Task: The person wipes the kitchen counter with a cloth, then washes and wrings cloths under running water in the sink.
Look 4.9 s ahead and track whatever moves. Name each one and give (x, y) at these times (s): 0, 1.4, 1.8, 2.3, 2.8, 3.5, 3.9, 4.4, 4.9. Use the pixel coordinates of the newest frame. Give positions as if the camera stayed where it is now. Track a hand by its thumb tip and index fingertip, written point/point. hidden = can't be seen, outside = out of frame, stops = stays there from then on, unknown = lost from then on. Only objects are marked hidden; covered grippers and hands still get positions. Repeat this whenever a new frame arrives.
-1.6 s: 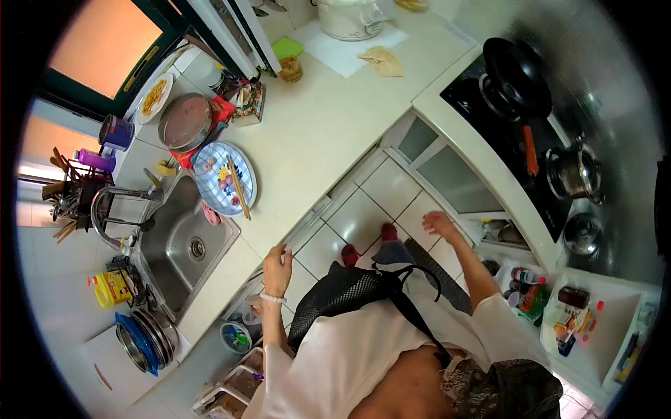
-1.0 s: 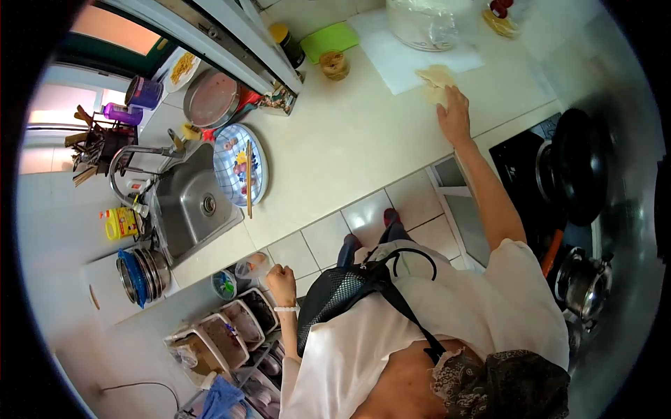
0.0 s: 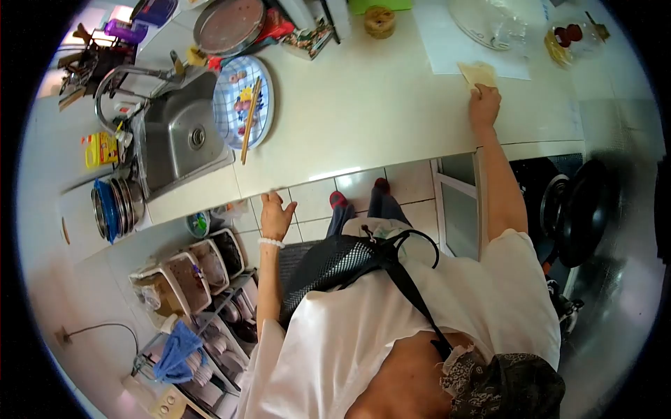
beige cloth: (478, 75) (270, 159) (239, 170) (219, 179) (176, 196) (192, 169) (143, 176) (141, 200) (142, 207)
left hand: (293, 204)/(279, 201) (222, 233)/(222, 237) (223, 249)/(225, 254) (192, 235)/(193, 238) (168, 239)/(169, 241) (161, 218)/(164, 220) (138, 181)/(149, 173) (134, 202)/(140, 194) (135, 210)/(142, 203)
right hand: (474, 91)/(478, 85) (275, 172)/(261, 165) (250, 183)/(238, 180) (229, 191)/(218, 189) (183, 208)/(173, 204) (199, 172)/(190, 167) (149, 177)/(148, 175) (218, 124)/(219, 117) (218, 127)/(221, 115)

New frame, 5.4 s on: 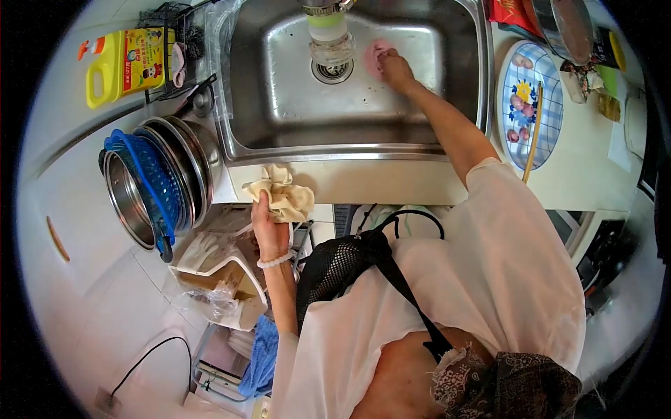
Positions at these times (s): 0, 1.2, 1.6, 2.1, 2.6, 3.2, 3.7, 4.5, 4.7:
beige cloth: (281, 195) (268, 163) stops
pink cloth: (379, 58) (343, 86) (393, 76) (320, 85) (291, 103) (323, 36) (275, 62) (334, 45) (359, 38)
left hand: (262, 192)/(269, 180) (284, 177)/(260, 169) stops
right hand: (385, 72)/(379, 63) (330, 81)/(333, 76) (396, 81)/(390, 68) (325, 96)/(318, 92) (288, 123)/(285, 118) (306, 42)/(308, 37) (269, 75)/(264, 69) (343, 45)/(339, 34) (361, 42)/(361, 26)

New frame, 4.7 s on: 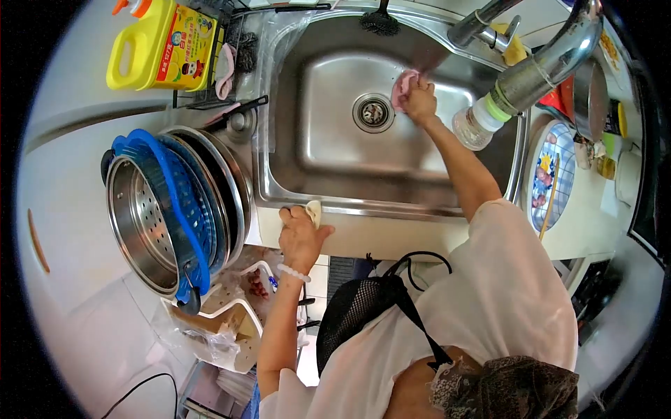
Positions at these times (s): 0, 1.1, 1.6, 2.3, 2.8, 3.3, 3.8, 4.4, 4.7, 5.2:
beige cloth: (313, 213) (313, 212) (313, 212) (313, 211) (313, 211) (313, 212) (318, 233) (411, 170) (434, 165) (439, 149)
pink cloth: (405, 90) (392, 77) (419, 87) (411, 104) (405, 118) (432, 126) (434, 144) (442, 145) stops
chrome faucet lever: (511, 29) (511, 29) (511, 29) (511, 29) (511, 29) (511, 29) (511, 29) (511, 29) (501, 32) (496, 29)
left hand: (329, 229)/(301, 216) (329, 228)/(301, 215) (328, 230)/(301, 216) (328, 229)/(300, 216) (328, 230)/(300, 215) (331, 232)/(301, 215) (326, 231)/(317, 223) (380, 160)/(404, 139) (395, 147)/(427, 129) (404, 118)/(434, 111)
right hand: (408, 96)/(412, 80) (392, 91)/(386, 84) (417, 103)/(416, 87) (403, 118)/(400, 105) (406, 129)/(402, 116) (436, 138)/(437, 119) (457, 171)/(449, 159) (513, 86)/(506, 81) (509, 17)/(514, 18) (501, 25)/(500, 30)

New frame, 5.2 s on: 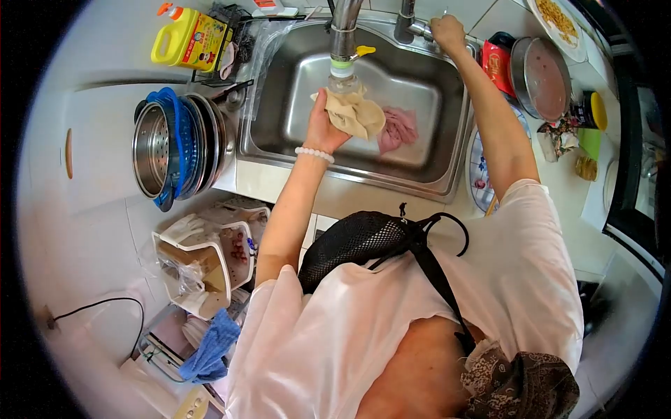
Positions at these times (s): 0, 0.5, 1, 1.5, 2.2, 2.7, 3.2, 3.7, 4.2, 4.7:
beige cloth: (353, 113) (373, 101) (374, 103) (370, 107) (367, 111) (343, 106) hidden hidden hidden hidden
left hand: (321, 88)/(351, 85) (345, 78)/(367, 75) (346, 82)/(368, 77) (341, 89)/(364, 82) (339, 94)/(358, 87) (340, 100)/(354, 94) (335, 84)/(341, 78) (342, 92)/(353, 86) (347, 98)/(360, 102) (340, 92)/(353, 94)
right hand: (433, 18)/(441, 24) (435, 19)/(441, 26) (436, 21)/(442, 27) (436, 21)/(442, 27) (432, 45)/(432, 54) (358, 84)/(345, 88) (342, 99)/(340, 89) (348, 79)/(345, 73) (353, 96)/(345, 102) (351, 103)/(346, 103)

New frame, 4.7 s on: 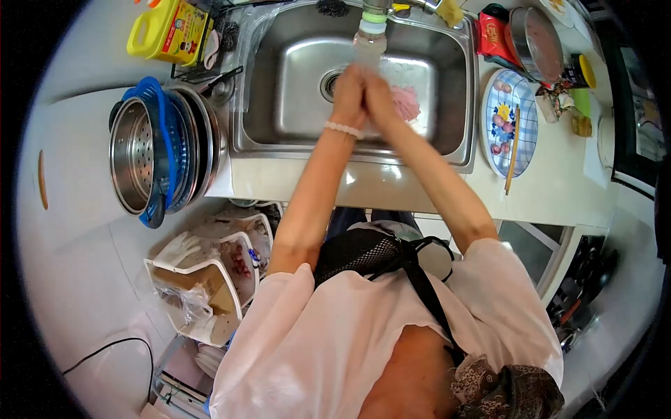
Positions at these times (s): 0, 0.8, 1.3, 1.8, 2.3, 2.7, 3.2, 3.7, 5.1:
left hand: (353, 63)/(367, 64) (365, 66)/(377, 68) (347, 61)/(361, 64) (351, 67)/(365, 69) (362, 70)/(377, 70) (358, 64)/(379, 65) (362, 73)/(377, 71) (355, 65)/(371, 60) (347, 67)/(361, 65)
right hand: (361, 77)/(353, 78) (366, 71)/(360, 63) (355, 81)/(345, 76) (356, 81)/(346, 77) (364, 69)/(358, 64) (364, 73)/(357, 70) (369, 60)/(363, 55) (364, 65)/(355, 64) (360, 85)/(352, 89)

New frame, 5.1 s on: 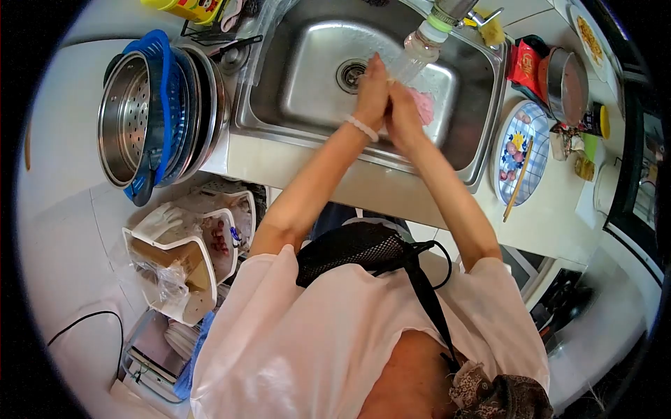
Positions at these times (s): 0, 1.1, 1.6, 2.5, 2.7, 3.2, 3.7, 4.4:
beige cloth: (390, 81) hidden hidden hidden hidden (405, 85) (403, 92) (400, 88)
left hand: (381, 62)/(395, 63) (367, 60)/(381, 61) (367, 59)/(379, 57) (384, 70)/(398, 70) (396, 62)/(413, 68) (405, 68)/(411, 58) (385, 74)/(386, 67) (377, 69)/(389, 72)
right hand: (390, 84)/(380, 86) (381, 71)/(368, 63) (385, 81)/(377, 77) (387, 78)/(378, 78) (400, 64)/(385, 69) (405, 59)/(398, 54) (404, 78)/(399, 74) (413, 82)/(404, 70)

